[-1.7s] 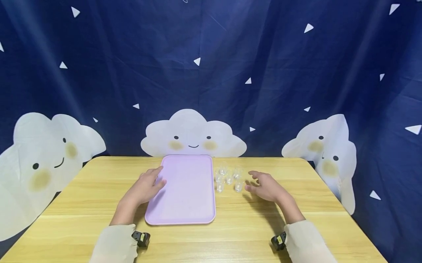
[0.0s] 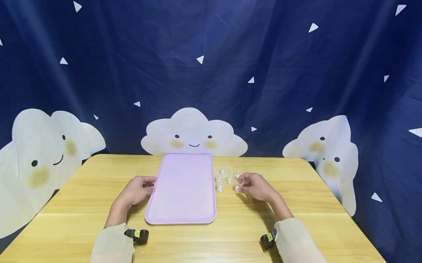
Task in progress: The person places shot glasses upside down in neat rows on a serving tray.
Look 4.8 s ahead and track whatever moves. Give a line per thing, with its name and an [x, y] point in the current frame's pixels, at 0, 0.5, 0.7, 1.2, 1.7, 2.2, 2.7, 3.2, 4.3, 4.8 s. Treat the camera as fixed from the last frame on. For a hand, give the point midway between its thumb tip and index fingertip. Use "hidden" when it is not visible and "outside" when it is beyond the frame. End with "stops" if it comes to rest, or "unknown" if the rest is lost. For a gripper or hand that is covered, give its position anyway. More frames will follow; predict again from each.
clear shot glass: [239, 186] [238, 186] [238, 183] [233, 172] [218, 163] [199, 162] [187, 159] [180, 161] [175, 166] [173, 170]
right hand: [237, 188] [237, 187] [236, 185] [231, 176] [216, 168] [198, 168] [184, 163] [179, 162] [172, 169] [170, 174]

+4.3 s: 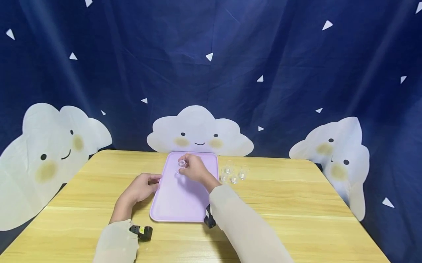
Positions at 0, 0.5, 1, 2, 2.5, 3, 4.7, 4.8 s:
right hand: [177, 167] [176, 171] [174, 170] [173, 170] [175, 163] [183, 152] [243, 162] [243, 163]

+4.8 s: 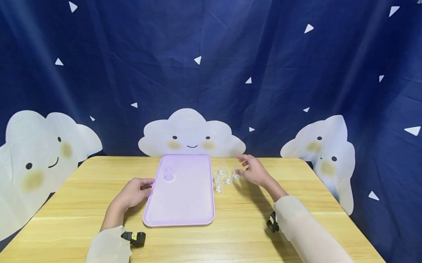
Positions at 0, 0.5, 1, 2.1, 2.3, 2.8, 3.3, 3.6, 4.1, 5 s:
clear shot glass: [236, 175] [236, 174] [237, 175] [244, 169] [244, 162] [232, 160] [217, 160] [208, 160] [194, 164] [188, 166]
right hand: [236, 164] [237, 171] [237, 177] [241, 169] [241, 165] [230, 163] [215, 162] [205, 162] [193, 167] [184, 168]

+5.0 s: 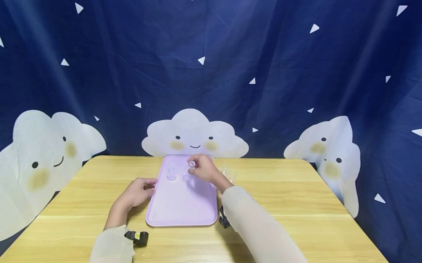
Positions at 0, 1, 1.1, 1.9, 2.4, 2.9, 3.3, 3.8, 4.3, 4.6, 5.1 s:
clear shot glass: [191, 167] [186, 170] [185, 171] stops
right hand: [187, 168] [183, 171] [182, 172] [183, 173] [183, 172] [184, 165] [188, 161] [199, 158] [215, 159] [222, 161] [231, 168]

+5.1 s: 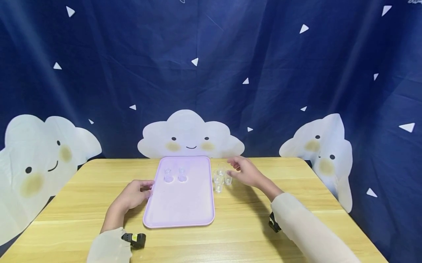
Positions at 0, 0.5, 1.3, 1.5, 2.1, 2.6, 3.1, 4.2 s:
clear shot glass: [228, 180] [228, 180] [228, 178] [228, 179] [230, 178] [232, 173] [228, 164] [214, 159]
right hand: [227, 168] [228, 176] [226, 177] [226, 179] [228, 182] [230, 175] [230, 170] [212, 161]

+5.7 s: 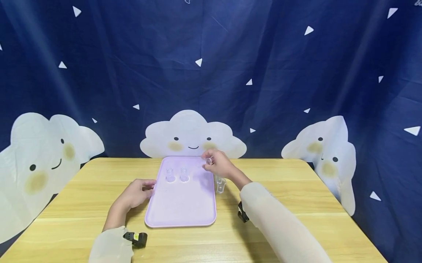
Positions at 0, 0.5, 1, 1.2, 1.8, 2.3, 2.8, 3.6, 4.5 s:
clear shot glass: [206, 161] [202, 164] [200, 167] [199, 168] [197, 173] stops
right hand: [201, 163] [198, 165] [197, 168] [197, 170] [195, 173] [197, 173] [198, 171] [210, 164] [225, 164]

